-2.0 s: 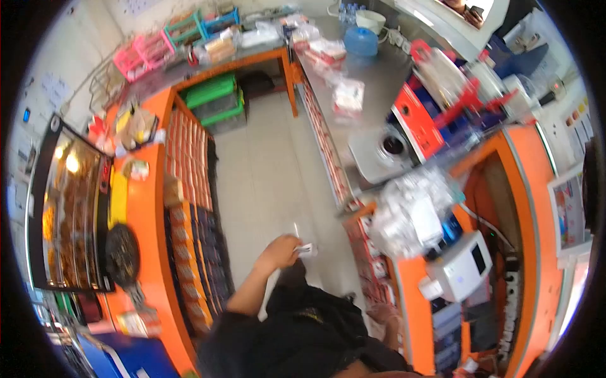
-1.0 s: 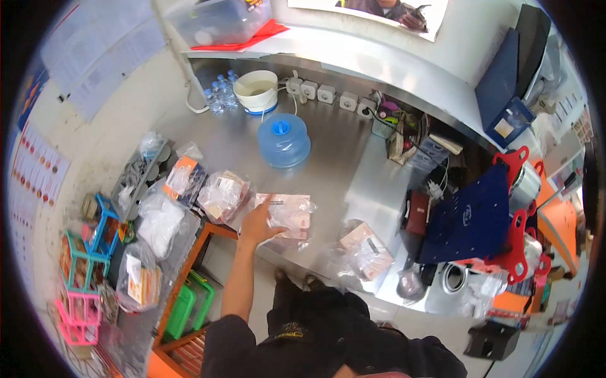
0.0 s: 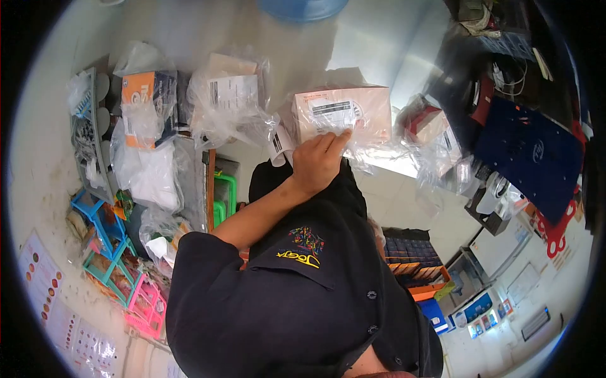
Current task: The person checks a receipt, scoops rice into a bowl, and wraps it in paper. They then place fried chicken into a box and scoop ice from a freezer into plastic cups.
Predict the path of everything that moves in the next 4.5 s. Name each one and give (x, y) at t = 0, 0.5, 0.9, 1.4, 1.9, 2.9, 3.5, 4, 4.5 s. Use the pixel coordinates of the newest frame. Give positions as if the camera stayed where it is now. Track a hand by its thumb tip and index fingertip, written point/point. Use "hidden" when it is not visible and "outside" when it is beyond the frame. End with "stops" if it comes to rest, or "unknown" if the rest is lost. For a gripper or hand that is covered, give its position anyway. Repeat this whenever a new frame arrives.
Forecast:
white printed order receipt: (280, 146) (283, 151) (282, 155) (284, 158) (371, 185) (528, 244) (483, 271) (515, 241) (507, 248)
left hand: (336, 153)/(349, 130) (338, 154)/(346, 137) (339, 152)/(347, 135) (342, 151)/(348, 135) (373, 143)/(368, 121) (515, 262)/(530, 247) (486, 270)/(486, 265) (521, 240)/(518, 238) (508, 247)/(508, 246)
right hand: (367, 218)/(365, 218) (384, 197)/(380, 197) (385, 188)/(380, 189) (379, 177)/(373, 178) (380, 185)/(376, 179) (446, 279)/(447, 269) (485, 289)/(485, 291) (516, 246)/(517, 244) (546, 228)/(547, 223)

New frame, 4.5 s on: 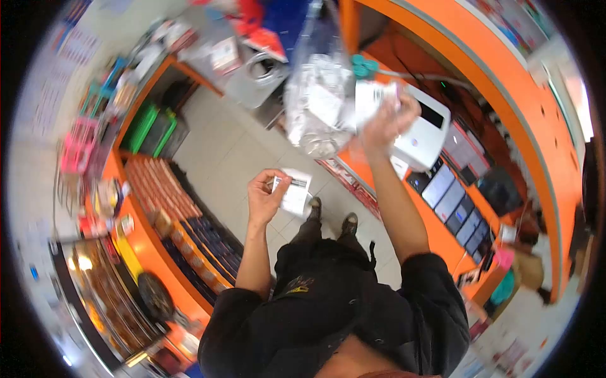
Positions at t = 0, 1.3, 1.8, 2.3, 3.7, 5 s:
white printed order receipt: (293, 191) (135, 225) (163, 132) (147, 128) (299, 354) outside
left hand: (290, 182)/(285, 173) (146, 232)/(127, 223) (169, 135)/(156, 132) (154, 127)/(141, 132) (296, 368)/(304, 367) outside
right hand: (380, 98)/(389, 96) (260, 182)/(260, 186) (235, 95)/(234, 97) (230, 100)/(234, 102) (244, 335)/(247, 334) outside

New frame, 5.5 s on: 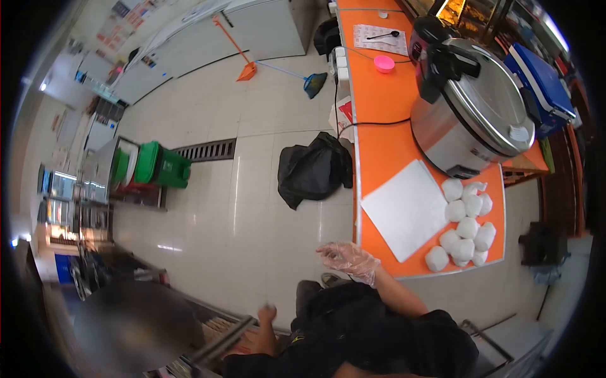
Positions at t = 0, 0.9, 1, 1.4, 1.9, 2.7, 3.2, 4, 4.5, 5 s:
white printed order receipt: (386, 268) (227, 31) (240, 39) (332, 7) (369, 23) (360, 15) hidden hidden (357, 26) (352, 26)
small red rice cooker's lid: (428, 32) (433, 31) (443, 37) (474, 33) (479, 38) stops
small pink bowl: (383, 63) (383, 63) (383, 63) (383, 63) (384, 63) (438, 10) (426, 8) (424, 1) (381, 13) (374, 14)
black long-handled spoon: (384, 36) (384, 36) (384, 36) (384, 36) (387, 37) (358, 8) stops
white rice paddle: (386, 42) (386, 42) (386, 42) (386, 42) (386, 42) (385, 31) (383, 15) stops
portion of brown rice: hidden hidden hidden hidden hidden hidden hidden (430, 15) (383, 30) hidden
left hand: (275, 303)/(266, 300) (236, 39)/(234, 31) (246, 46)/(244, 39) (324, 12)/(329, 7) (385, 26)/(380, 25) (379, 24)/(382, 19) (411, 24)/(414, 18) (383, 29)/(382, 26) (375, 27)/(378, 30) (368, 28)/(368, 29)
right hand: (327, 263)/(323, 251) (418, 1)/(430, 10) (425, 4)/(437, 17) outside/(453, 2) (383, 71)/(391, 78) (440, 18)/(451, 22) (428, 18)/(440, 20) (439, 8)/(436, 14) (394, 30)/(388, 26) (370, 27)/(376, 24)

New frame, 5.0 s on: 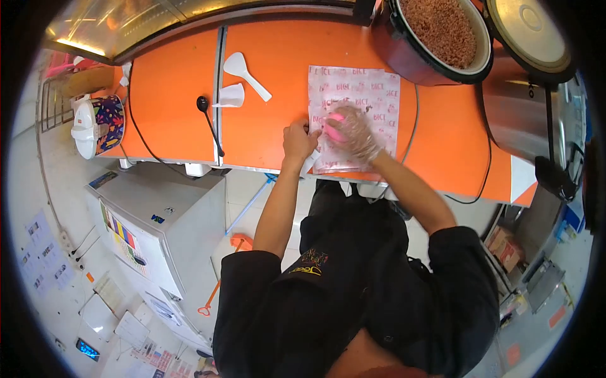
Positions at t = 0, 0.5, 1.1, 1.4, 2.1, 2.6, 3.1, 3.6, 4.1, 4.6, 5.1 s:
white printed order receipt: (309, 163) (307, 169) (310, 202) (310, 197) (299, 187) hidden hidden hidden hidden hidden hidden
small pink bowl: (337, 127) (342, 121) (398, 120) (464, 131) stops
pink-printed rice wrapping paper: (354, 118) (347, 121) (339, 126) (338, 129) (341, 139) (342, 132) (347, 140) (341, 141) (340, 144) (341, 142) (345, 145)
left hand: (319, 131)/(312, 127) (316, 133)/(307, 130) (320, 164)/(309, 161) (315, 155)/(318, 162) (305, 154)/(303, 158) (323, 111)/(316, 93) (336, 154)/(339, 148) (320, 152)/(310, 136) (323, 154)/(324, 144) (326, 161)/(323, 157) (327, 161)/(322, 151)
right hand: (331, 130)/(331, 117) (329, 128)/(333, 112) (399, 127)/(397, 112) (370, 166)/(371, 151) (388, 138)/(389, 137) (333, 193)/(334, 163) (345, 178)/(349, 161) (363, 135)/(359, 121) (359, 144)/(354, 128) (367, 153)/(360, 140) (364, 144)/(365, 134)

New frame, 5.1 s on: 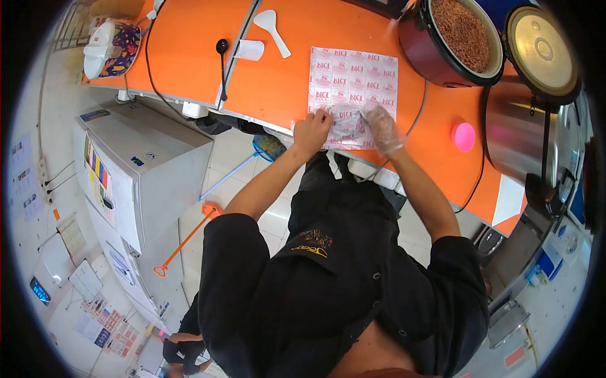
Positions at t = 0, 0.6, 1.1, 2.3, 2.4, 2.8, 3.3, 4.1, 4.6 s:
white printed order receipt: hidden (303, 145) hidden hidden (366, 309) (435, 296) (527, 273) hidden hidden
pink-printed rice wrapping paper: (347, 121) (347, 117) (349, 107) (365, 330) (372, 331) (431, 332) (525, 286) hidden hidden
left hand: (327, 125)/(326, 115) (327, 122)/(323, 117) (328, 108)/(339, 89) (354, 310)/(374, 308) (367, 315)/(383, 307) (445, 294)/(449, 289) (532, 268)/(534, 263) unknown
right hand: (366, 121)/(369, 113) (368, 127)/(366, 117) (366, 91)/(365, 91) (364, 322)/(363, 312) (372, 323)/(371, 314) (435, 325)/(430, 320) (526, 284)/(525, 274) unknown

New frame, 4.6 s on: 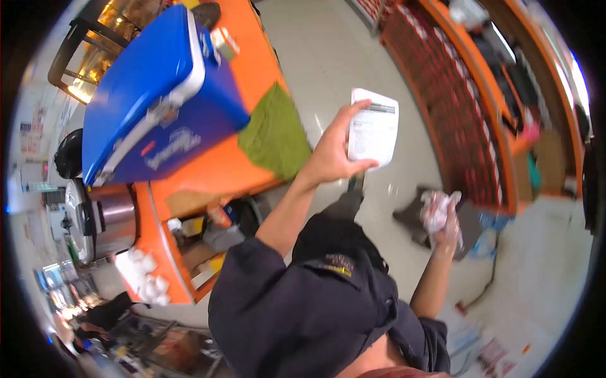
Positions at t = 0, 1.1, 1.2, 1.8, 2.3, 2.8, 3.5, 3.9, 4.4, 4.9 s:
white printed order receipt: (373, 128) outside outside outside outside outside outside outside outside outside
pink-printed rice wrapping paper: (437, 211) outside outside hidden hidden hidden hidden outside stops
left hand: (376, 165)/(371, 102) outside outside outside outside outside outside outside outside outside
right hand: (455, 199)/(439, 194) outside outside outside outside outside outside outside outside outside

